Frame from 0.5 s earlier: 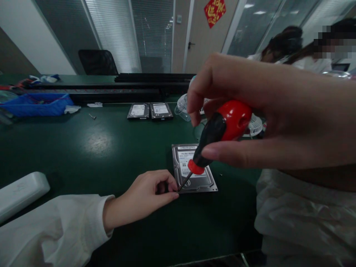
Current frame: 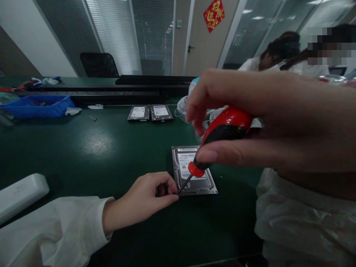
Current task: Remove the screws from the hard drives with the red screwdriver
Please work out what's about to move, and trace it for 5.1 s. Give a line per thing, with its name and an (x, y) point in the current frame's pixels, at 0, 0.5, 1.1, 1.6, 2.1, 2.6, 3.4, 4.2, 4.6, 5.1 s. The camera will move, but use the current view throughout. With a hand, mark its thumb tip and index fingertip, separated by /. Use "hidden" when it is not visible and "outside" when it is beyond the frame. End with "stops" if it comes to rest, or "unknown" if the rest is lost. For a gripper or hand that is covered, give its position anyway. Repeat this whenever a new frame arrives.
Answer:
red and black screwdriver: (211, 141) (201, 140) (200, 141) (199, 140) (200, 139) (201, 141) (197, 136) (204, 142) (195, 141) (204, 142)
right hand: (208, 150)/(188, 123) (197, 133)/(181, 115) (194, 144)/(180, 123) (198, 142)/(178, 123) (197, 141)/(179, 124) (195, 139)/(181, 118) (188, 140)/(173, 122) (189, 134)/(180, 130) (192, 138)/(175, 130) (185, 143)/(175, 127)

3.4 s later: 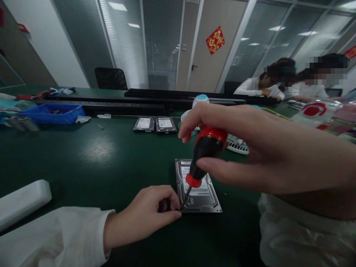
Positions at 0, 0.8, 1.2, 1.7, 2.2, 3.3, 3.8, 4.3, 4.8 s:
red and black screwdriver: (202, 156) (209, 161) (201, 160) (209, 162) (206, 162) (207, 164) (216, 175) (206, 170) (208, 171)
right hand: (194, 159)/(180, 141) (196, 153)/(187, 148) (199, 158)/(182, 148) (192, 162)/(183, 145) (195, 158)/(181, 142) (203, 159)/(183, 147) (201, 178)/(181, 153) (196, 174)/(175, 142) (193, 171)/(192, 146)

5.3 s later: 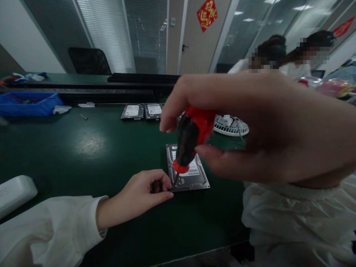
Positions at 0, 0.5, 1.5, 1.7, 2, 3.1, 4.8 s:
red and black screwdriver: (188, 142) (194, 147) (200, 144) (194, 140) (201, 138) (237, 143) (239, 138)
left hand: (173, 194)/(165, 193) (174, 194)/(166, 191) (172, 194)/(167, 180) (172, 194)/(168, 178) (171, 193)/(169, 179) (173, 192)/(165, 195) (197, 137)/(195, 139)
right hand: (184, 145)/(169, 133) (179, 139)/(198, 136) (191, 154)/(188, 132) (196, 142)/(181, 133) (198, 139)/(185, 126) (259, 127)/(254, 126) (250, 127)/(234, 129)

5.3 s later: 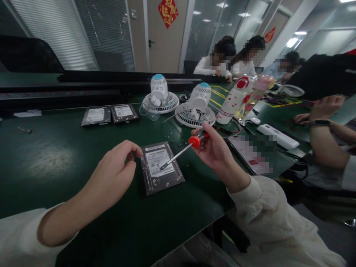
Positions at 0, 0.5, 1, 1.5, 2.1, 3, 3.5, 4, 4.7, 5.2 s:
red and black screwdriver: (199, 120) (190, 102) (145, 114) (143, 118) (138, 119) (134, 121) (140, 124) (133, 121) (136, 118) (136, 122)
left hand: (131, 158)/(139, 157) (132, 170)/(137, 160) (145, 173)/(143, 166) (146, 174)/(144, 169) (147, 174)/(144, 169) (146, 174)/(143, 169) (146, 174)/(143, 169) (147, 174)/(144, 168) stops

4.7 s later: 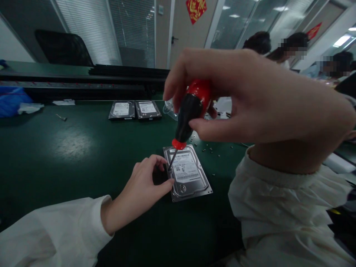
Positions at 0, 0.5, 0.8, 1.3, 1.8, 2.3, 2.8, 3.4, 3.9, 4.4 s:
right hand: (180, 122)/(166, 101) (182, 116)/(170, 109) (174, 117)/(170, 95) (184, 117)/(170, 99) (183, 124)/(168, 102) (179, 123)/(175, 99) (169, 119)/(173, 99) (186, 117)/(168, 103) (177, 120)/(172, 105) (176, 118)/(168, 99)

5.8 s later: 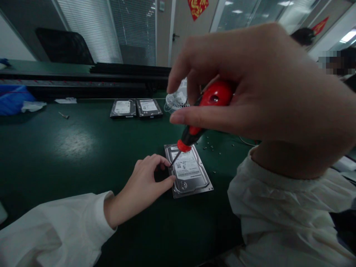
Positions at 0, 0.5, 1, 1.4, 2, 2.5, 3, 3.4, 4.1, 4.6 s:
red and black screwdriver: (196, 124) (185, 119) (186, 120) (189, 121) (194, 120) (190, 118) (195, 121) (195, 121) (192, 116) (195, 116)
right hand: (172, 116)/(171, 89) (181, 111)/(167, 92) (188, 109)/(172, 98) (179, 106)/(173, 101) (173, 111)/(166, 89) (183, 108)/(163, 92) (180, 107)/(165, 90) (172, 112)/(162, 88) (179, 112)/(163, 90) (186, 111)/(166, 95)

